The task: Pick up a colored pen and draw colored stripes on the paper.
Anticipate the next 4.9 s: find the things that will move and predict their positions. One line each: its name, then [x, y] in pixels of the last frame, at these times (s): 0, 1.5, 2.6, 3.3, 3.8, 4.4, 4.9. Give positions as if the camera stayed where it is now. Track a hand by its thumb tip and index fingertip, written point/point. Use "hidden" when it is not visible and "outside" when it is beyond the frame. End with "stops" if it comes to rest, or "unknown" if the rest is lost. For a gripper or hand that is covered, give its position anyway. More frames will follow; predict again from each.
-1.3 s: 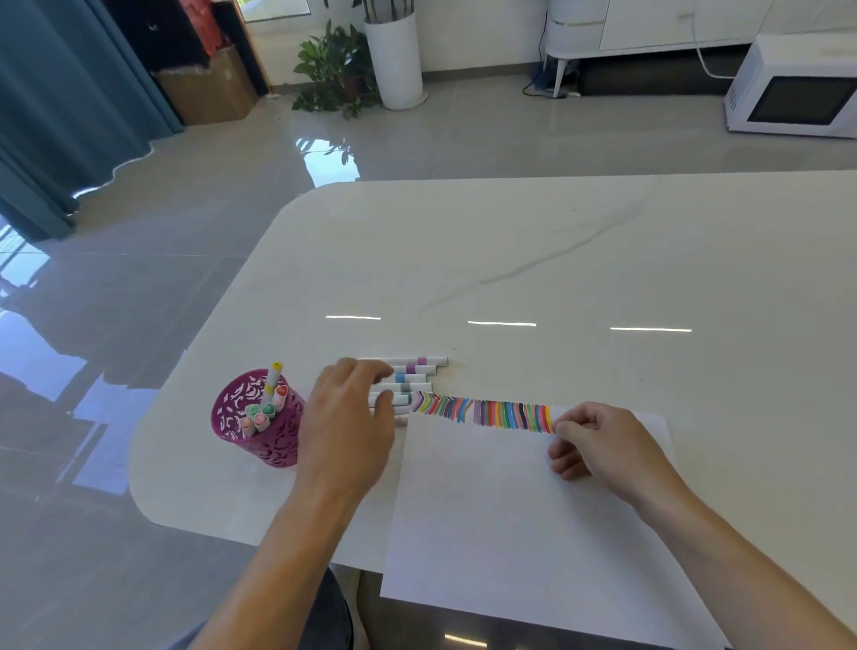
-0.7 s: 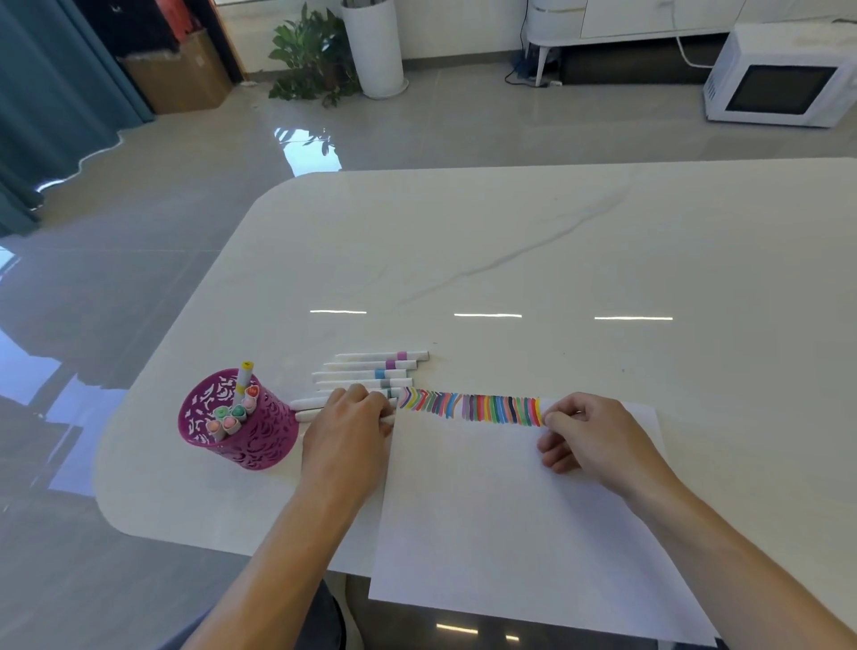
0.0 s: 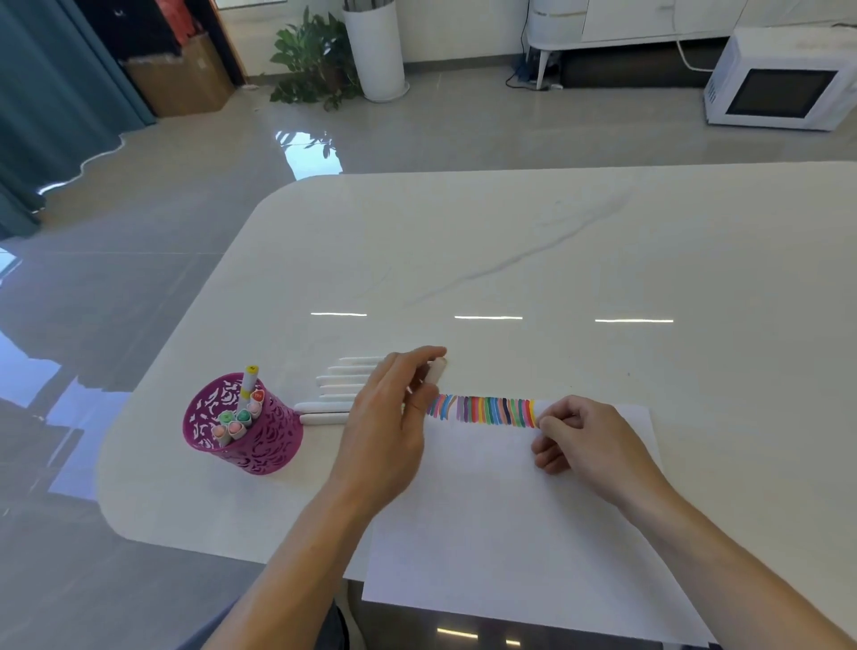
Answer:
white marker with peach band: [431, 377] [569, 440] [573, 390] [591, 410] [582, 419] [581, 423] [588, 428]
white cap of peach marker: [438, 363] [532, 430] hidden hidden hidden hidden hidden
left hand: [426, 383]/[446, 349] [506, 440]/[530, 435] [515, 439]/[514, 395] [519, 441]/[519, 399] [518, 442]/[517, 399] [519, 439]/[517, 395] [519, 436]/[516, 391]
right hand: [551, 426]/[539, 433] [541, 435]/[583, 458] [575, 396]/[556, 368] [559, 389]/[551, 400] [549, 404]/[566, 416] [544, 410]/[569, 423] [552, 421]/[580, 429]

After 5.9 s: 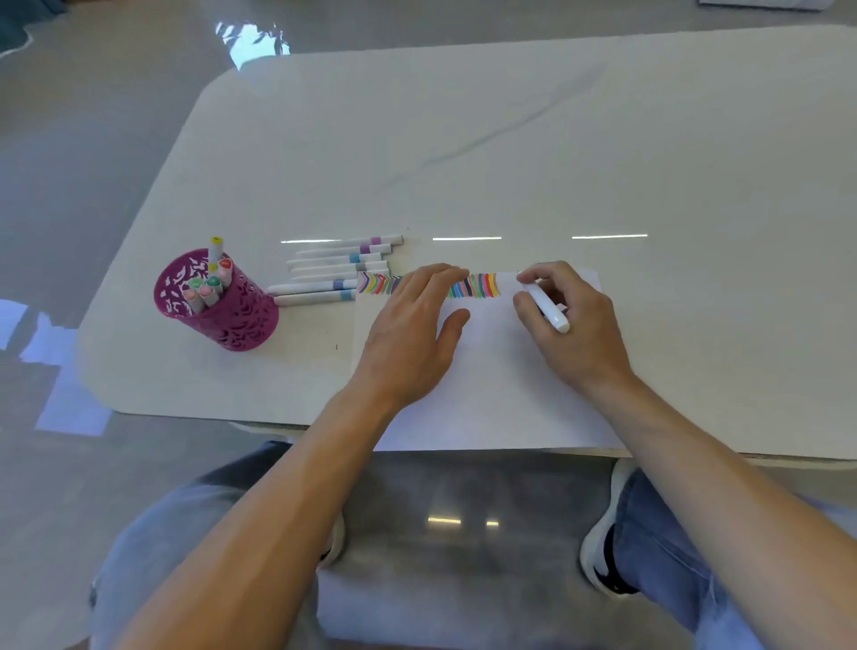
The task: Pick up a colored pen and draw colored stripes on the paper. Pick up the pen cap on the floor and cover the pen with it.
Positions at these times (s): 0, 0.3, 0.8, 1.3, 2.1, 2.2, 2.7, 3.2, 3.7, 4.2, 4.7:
white marker with peach band: [545, 304] [521, 311] [520, 303] [520, 318] [486, 308] [481, 312] [488, 329] [488, 329] hidden hidden hidden
left hand: [460, 307]/[462, 270] [435, 331]/[433, 299] [444, 318]/[440, 282] [429, 326]/[425, 294] [410, 342]/[401, 314] [405, 334]/[397, 306] [357, 434]/[359, 420] [365, 524]/[362, 525] [341, 536]/[339, 531] [338, 541]/[344, 533] [334, 552]/[341, 543]
right hand: [521, 296]/[519, 283] [500, 303]/[500, 286] [498, 292]/[498, 280] [499, 304]/[492, 286] [476, 333]/[477, 306] [471, 328]/[476, 299] [406, 456]/[403, 445] [406, 548]/[410, 544] [393, 588]/[393, 582] [390, 595]/[386, 591] [382, 611]/[375, 610]

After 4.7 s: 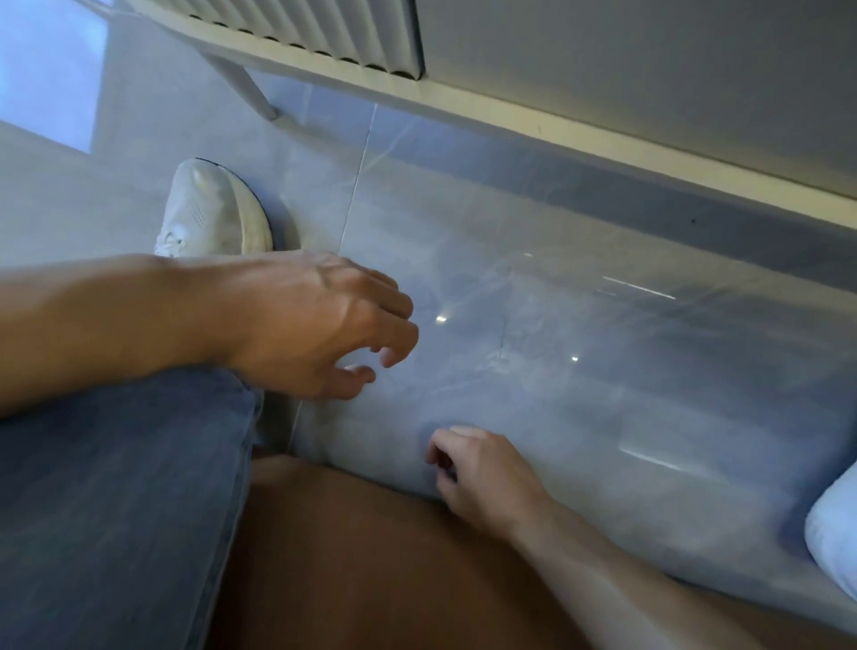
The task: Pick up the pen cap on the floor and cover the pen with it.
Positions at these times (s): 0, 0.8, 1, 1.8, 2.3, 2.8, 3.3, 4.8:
left hand: [389, 384]/[403, 368] [360, 365]/[386, 350] [371, 349]/[394, 333] [379, 337]/[403, 320] [389, 347]/[415, 329] [400, 347]/[421, 330] [379, 325]/[398, 311] [363, 234]/[373, 234]
right hand: [442, 464]/[430, 458] [348, 464]/[358, 482] [310, 459]/[324, 463] [260, 445]/[275, 453] [386, 468]/[417, 498] [422, 475]/[451, 504] [357, 459]/[377, 479] [392, 364]/[396, 377]

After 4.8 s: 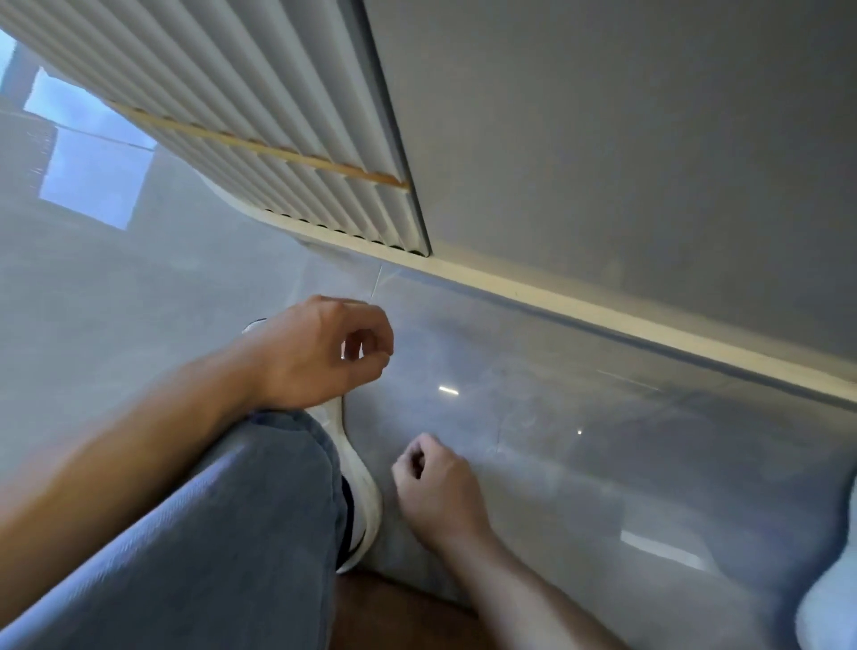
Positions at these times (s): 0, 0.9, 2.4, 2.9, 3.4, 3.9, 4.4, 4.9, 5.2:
white cap of peach marker: hidden hidden [239, 424] [267, 351] [342, 348] hidden hidden hidden hidden
left hand: [384, 355]/[392, 355] [225, 400]/[226, 396] [232, 421]/[232, 423] [273, 356]/[273, 348] [377, 376]/[410, 349] unknown
right hand: [401, 458]/[404, 470] [374, 383]/[369, 376] [293, 396]/[294, 396] [320, 350]/[317, 349] [405, 335]/[410, 321] unknown

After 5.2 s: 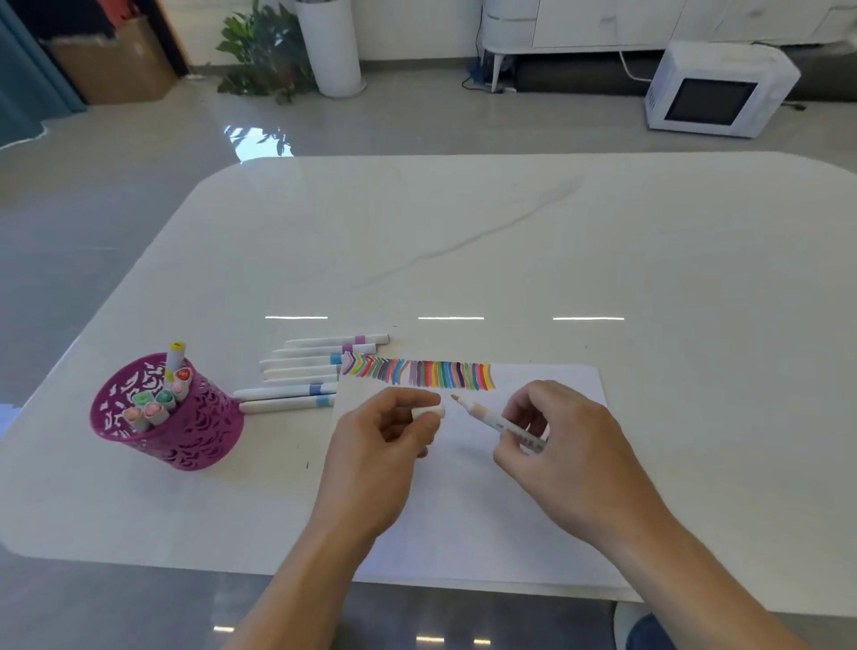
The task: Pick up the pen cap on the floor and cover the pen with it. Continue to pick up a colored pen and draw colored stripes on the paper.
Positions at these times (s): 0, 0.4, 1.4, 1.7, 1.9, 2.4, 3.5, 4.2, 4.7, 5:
white marker with peach band: [502, 425] [498, 419] [497, 420] [497, 420] [496, 421] [496, 414] [432, 407] [74, 376] hidden hidden
white cap of peach marker: [428, 411] [419, 400] [418, 403] [423, 406] [433, 410] [435, 411] [371, 389] [75, 351] hidden hidden
left hand: [435, 411]/[439, 400] [415, 404]/[433, 389] [424, 414]/[429, 390] [421, 415]/[437, 391] [427, 418]/[449, 395] [429, 415]/[453, 400] [402, 397]/[390, 382] [86, 360]/[84, 317] [147, 360]/[151, 352] [146, 363]/[166, 371]
right hand: [503, 438]/[509, 437] [496, 430]/[499, 431] [495, 431]/[496, 428] [494, 433]/[497, 432] [493, 432]/[494, 431] [493, 426]/[492, 423] [463, 435]/[466, 423] [422, 470]/[414, 458] [427, 461]/[419, 454] [430, 461]/[423, 452]

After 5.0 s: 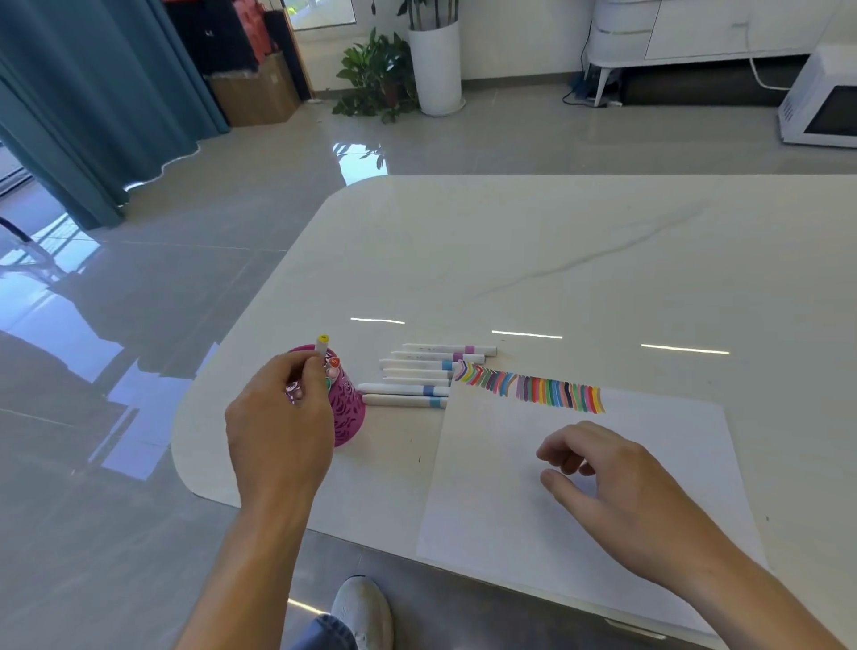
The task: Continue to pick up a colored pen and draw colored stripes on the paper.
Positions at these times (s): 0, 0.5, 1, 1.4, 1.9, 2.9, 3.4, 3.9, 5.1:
white marker with light blue band: [404, 401] [404, 401] [456, 402] [462, 386] [621, 424] [657, 482] [685, 467] [678, 428] [683, 409]
white cap of light blue marker: hidden [458, 403] [464, 403] [469, 384] [598, 384] [601, 463] [576, 437] hidden hidden
left hand: [313, 353]/[325, 361] [418, 410]/[437, 390] [443, 413]/[449, 401] [443, 390]/[452, 387] [581, 403]/[617, 361] [584, 463]/[609, 453] [564, 438]/[576, 433] [589, 453]/[599, 443] [588, 450]/[592, 442]
right hand: [541, 474]/[534, 464] [587, 483]/[584, 473] [626, 488]/[621, 476] [626, 485]/[615, 472] [606, 447]/[600, 421] [607, 473]/[647, 499] [634, 447]/[688, 491] [681, 418]/[639, 401] [645, 398]/[661, 411]

